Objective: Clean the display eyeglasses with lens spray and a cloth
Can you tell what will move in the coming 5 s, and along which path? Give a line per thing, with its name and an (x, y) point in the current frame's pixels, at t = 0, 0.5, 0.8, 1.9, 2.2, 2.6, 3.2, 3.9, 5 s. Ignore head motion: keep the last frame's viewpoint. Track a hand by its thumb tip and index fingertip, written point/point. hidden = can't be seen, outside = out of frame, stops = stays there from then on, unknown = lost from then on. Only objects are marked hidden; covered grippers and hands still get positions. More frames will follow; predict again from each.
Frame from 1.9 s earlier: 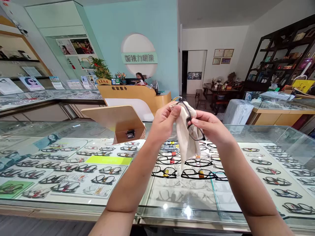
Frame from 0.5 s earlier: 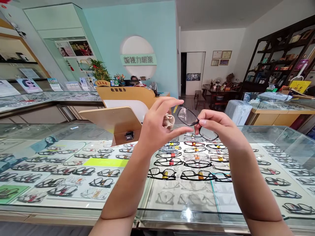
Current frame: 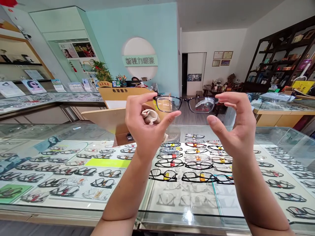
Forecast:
black-framed eyeglasses: (186, 103) (182, 102) (181, 102) (189, 101) (189, 102) (190, 103) (192, 105) (192, 101) (185, 101)
cream cleaning cloth: (151, 118) (148, 117) (146, 117) (155, 116) (156, 116) (158, 116) (162, 117) (162, 116) (158, 118)
left hand: (182, 113)/(159, 96) (179, 110)/(156, 97) (176, 110)/(155, 96) (180, 110)/(168, 94) (182, 110)/(167, 95) (183, 110)/(171, 99) (186, 112)/(174, 100) (183, 109)/(173, 99) (182, 110)/(159, 94)
right hand: (209, 117)/(215, 103) (204, 115)/(212, 102) (203, 114)/(209, 104) (207, 112)/(213, 106) (207, 113)/(213, 107) (207, 113)/(213, 108) (208, 115)/(213, 113) (212, 109)/(214, 101) (210, 108)/(207, 95)

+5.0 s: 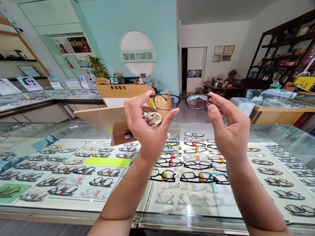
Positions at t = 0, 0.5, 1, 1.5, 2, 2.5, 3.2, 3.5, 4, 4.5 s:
black-framed eyeglasses: (182, 100) (185, 104) (185, 103) (187, 104) (182, 103) (183, 103) (183, 103) (195, 111) (196, 110) (192, 106)
cream cleaning cloth: (153, 119) (154, 120) (155, 119) (154, 120) (160, 131) (159, 131) (164, 134) (164, 149) (164, 157) (126, 129)
left hand: (179, 111)/(153, 93) (182, 115)/(155, 92) (180, 111)/(159, 90) (183, 113)/(159, 92) (178, 108)/(156, 99) (181, 112)/(154, 99) (175, 105)/(161, 99) (177, 107)/(175, 111) (188, 114)/(187, 126) (142, 102)/(133, 111)
right hand: (210, 109)/(207, 94) (219, 104)/(213, 98) (217, 104)/(214, 104) (218, 103)/(215, 104) (211, 103)/(208, 107) (210, 103)/(207, 106) (219, 105)/(212, 105) (192, 122)/(189, 113) (193, 123)/(190, 121) (187, 119)/(187, 117)

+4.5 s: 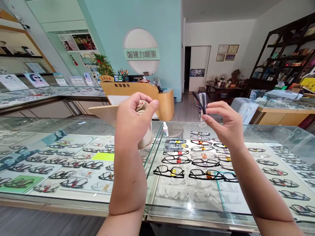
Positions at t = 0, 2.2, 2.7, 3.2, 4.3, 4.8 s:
black-framed eyeglasses: (202, 105) (227, 144) stops
cream cleaning cloth: (145, 125) hidden hidden (139, 184) (133, 186) (134, 194)
shallow white wooden drawer: hidden (201, 228) (201, 228) (201, 228) hidden outside
glass display case door: hidden (205, 211) (194, 208) (199, 210) hidden outside
right hand: (202, 117)/(202, 115) outside (280, 230)/(271, 229) (253, 208)/(255, 210) unknown

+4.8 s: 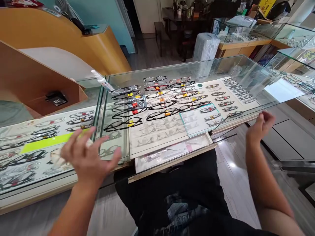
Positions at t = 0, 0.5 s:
cream cleaning cloth: (62, 157) (69, 154)
left hand: (122, 145)/(111, 137) (158, 170)/(164, 151)
right hand: (257, 109)/(257, 102) (228, 89)/(237, 85)

